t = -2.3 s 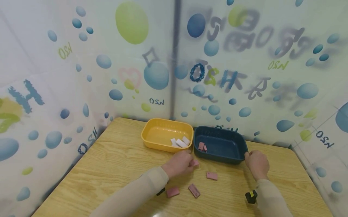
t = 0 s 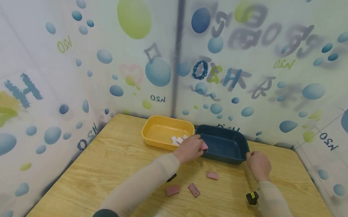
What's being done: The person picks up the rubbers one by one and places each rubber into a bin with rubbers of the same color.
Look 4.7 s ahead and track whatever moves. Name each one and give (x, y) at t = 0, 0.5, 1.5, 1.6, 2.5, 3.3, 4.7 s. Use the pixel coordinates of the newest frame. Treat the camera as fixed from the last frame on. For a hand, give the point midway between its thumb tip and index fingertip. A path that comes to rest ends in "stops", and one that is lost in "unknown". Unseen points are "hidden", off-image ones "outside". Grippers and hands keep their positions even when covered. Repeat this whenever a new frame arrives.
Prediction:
pink rubber: (204, 146) (206, 145) (211, 151) stops
left hand: (200, 149) (201, 148) (205, 147) (205, 147) (201, 145) (205, 156) (207, 175)

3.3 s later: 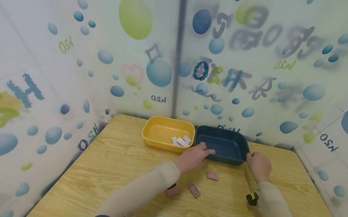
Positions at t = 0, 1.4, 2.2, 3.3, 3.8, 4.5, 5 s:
pink rubber: (213, 176) (215, 176) (213, 175) (212, 158) (212, 153) (211, 149) (211, 147)
left hand: (205, 157) (207, 176) (206, 174) (207, 158) (204, 153) (205, 150) (206, 148)

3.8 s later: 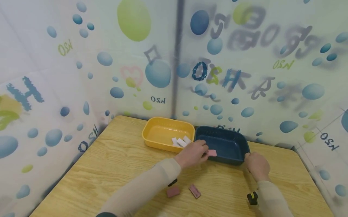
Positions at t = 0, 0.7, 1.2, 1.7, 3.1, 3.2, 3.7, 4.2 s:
pink rubber: (212, 153) (211, 149) (211, 148) (210, 146) (208, 148) stops
left hand: (204, 154) (205, 150) (206, 148) (206, 146) (202, 151) (201, 153) (196, 170) (192, 185)

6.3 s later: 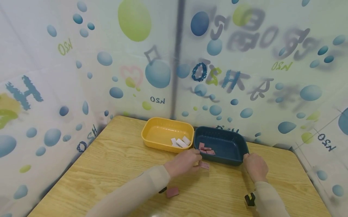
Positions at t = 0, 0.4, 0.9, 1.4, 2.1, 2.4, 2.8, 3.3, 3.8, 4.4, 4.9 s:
pink rubber: (204, 165) (208, 157) (209, 151) (208, 152) (205, 151) stops
left hand: (197, 166) (201, 158) (202, 153) (203, 151) (197, 151) (190, 154) (185, 159) (177, 163) (168, 171) (164, 178) (169, 175)

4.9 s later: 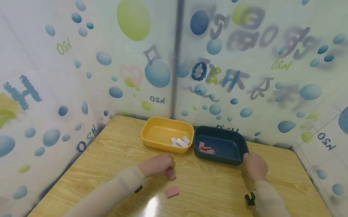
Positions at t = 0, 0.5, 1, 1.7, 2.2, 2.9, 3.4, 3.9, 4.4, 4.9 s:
pink rubber: (171, 174) (181, 170) (190, 160) (197, 148) (199, 146) stops
left hand: (168, 175) (176, 170) (185, 163) (192, 152) (194, 149) (196, 144) (195, 145) (189, 150) (183, 156) (177, 167)

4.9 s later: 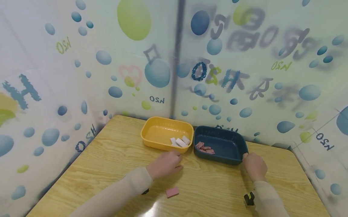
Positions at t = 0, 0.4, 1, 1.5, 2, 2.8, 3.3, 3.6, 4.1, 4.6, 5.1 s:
pink rubber: (172, 192) (172, 192) (172, 192) (174, 191) (173, 190) (180, 184) (188, 173) (193, 166) (199, 157) (204, 150) (206, 146)
left hand: (177, 167) (173, 174) (169, 186) (164, 194) (165, 190) (175, 183) (183, 174) (185, 168) (191, 160) (197, 153) (199, 149)

